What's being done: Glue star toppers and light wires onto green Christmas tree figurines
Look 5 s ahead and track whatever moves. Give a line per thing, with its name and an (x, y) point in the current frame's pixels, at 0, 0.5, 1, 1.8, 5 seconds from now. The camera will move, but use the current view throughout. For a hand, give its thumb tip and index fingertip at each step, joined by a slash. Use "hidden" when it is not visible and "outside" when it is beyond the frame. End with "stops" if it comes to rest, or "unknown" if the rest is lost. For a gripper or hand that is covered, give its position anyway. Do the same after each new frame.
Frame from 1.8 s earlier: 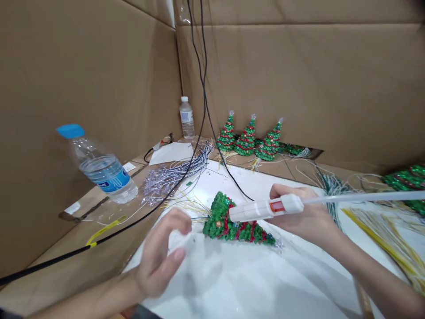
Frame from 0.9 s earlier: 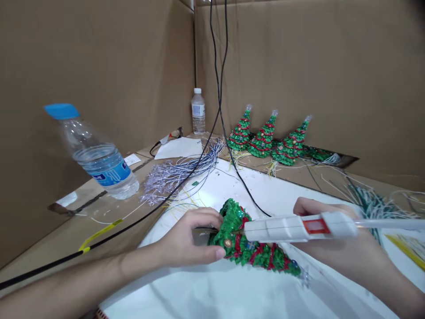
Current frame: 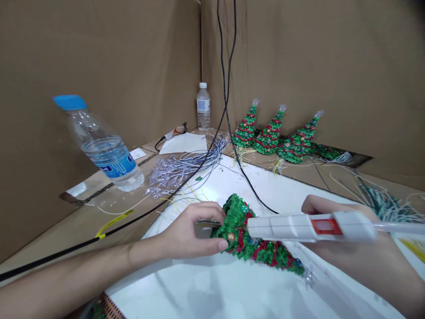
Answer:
green Christmas tree figurine: (256, 245) (256, 245) (256, 245) (248, 238) (249, 235)
white hot glue gun: (312, 229) (314, 231) (317, 234) (323, 250) hidden

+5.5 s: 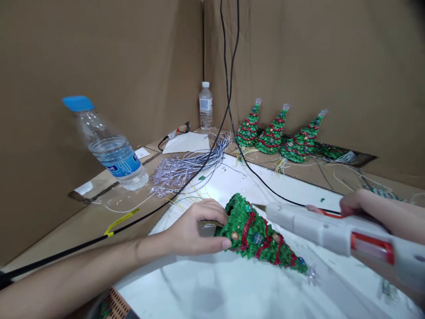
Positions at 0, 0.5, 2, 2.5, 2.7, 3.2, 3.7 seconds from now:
green Christmas tree figurine: (260, 237) (259, 239) (251, 247) (249, 245) (249, 246) (248, 246) (253, 242)
white hot glue gun: hidden (323, 229) (337, 242) stops

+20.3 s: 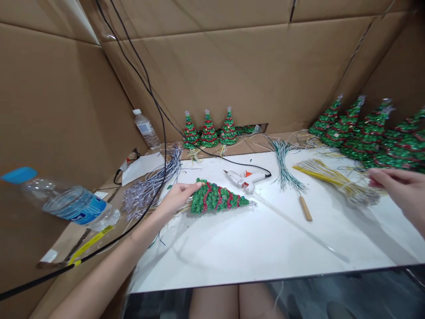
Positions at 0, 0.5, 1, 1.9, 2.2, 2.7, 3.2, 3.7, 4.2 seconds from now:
bundle of yellow light wires: (334, 179) (337, 172) (322, 181) stops
single yellow light wire: hidden (369, 163) (377, 155) (379, 156) (379, 146) (303, 146) (261, 156) (245, 167) (242, 162)
right hand: (368, 173)/(371, 176) (374, 156)/(373, 157) (397, 133)/(393, 140) (382, 143)/(388, 152) (402, 128)/(396, 136) (318, 128)/(316, 135) (266, 141)/(266, 148) (232, 172)/(235, 180) (226, 177)/(227, 194)

